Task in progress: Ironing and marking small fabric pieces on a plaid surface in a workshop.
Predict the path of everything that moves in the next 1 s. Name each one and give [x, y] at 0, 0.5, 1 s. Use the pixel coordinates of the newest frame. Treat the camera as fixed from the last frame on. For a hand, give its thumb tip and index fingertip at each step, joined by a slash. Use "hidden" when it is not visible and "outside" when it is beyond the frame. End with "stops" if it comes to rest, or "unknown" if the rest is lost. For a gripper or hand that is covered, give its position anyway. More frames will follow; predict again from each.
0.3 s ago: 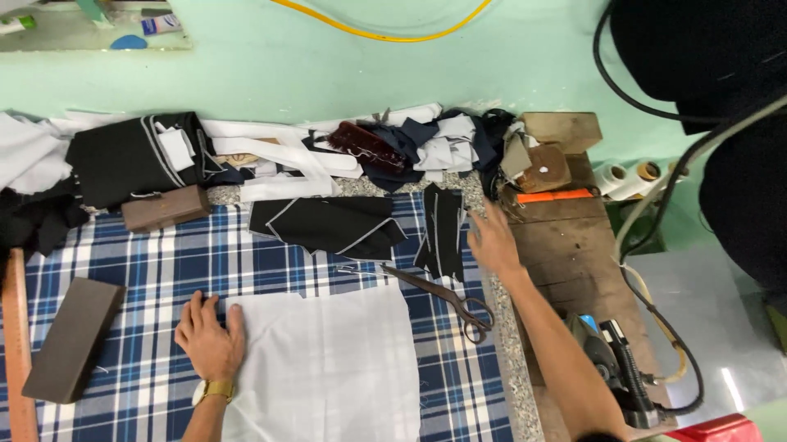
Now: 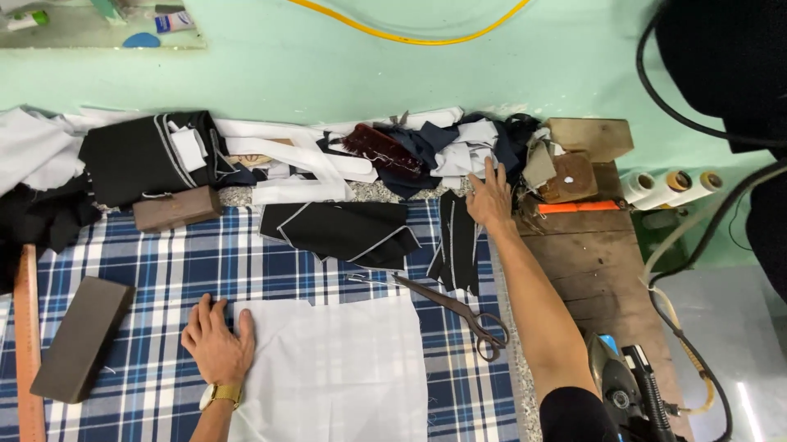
small white fabric scrap: [466, 149] [496, 133] [535, 148]
right hand: [470, 193]/[470, 176] [538, 115]/[533, 98] [573, 132]/[581, 107]

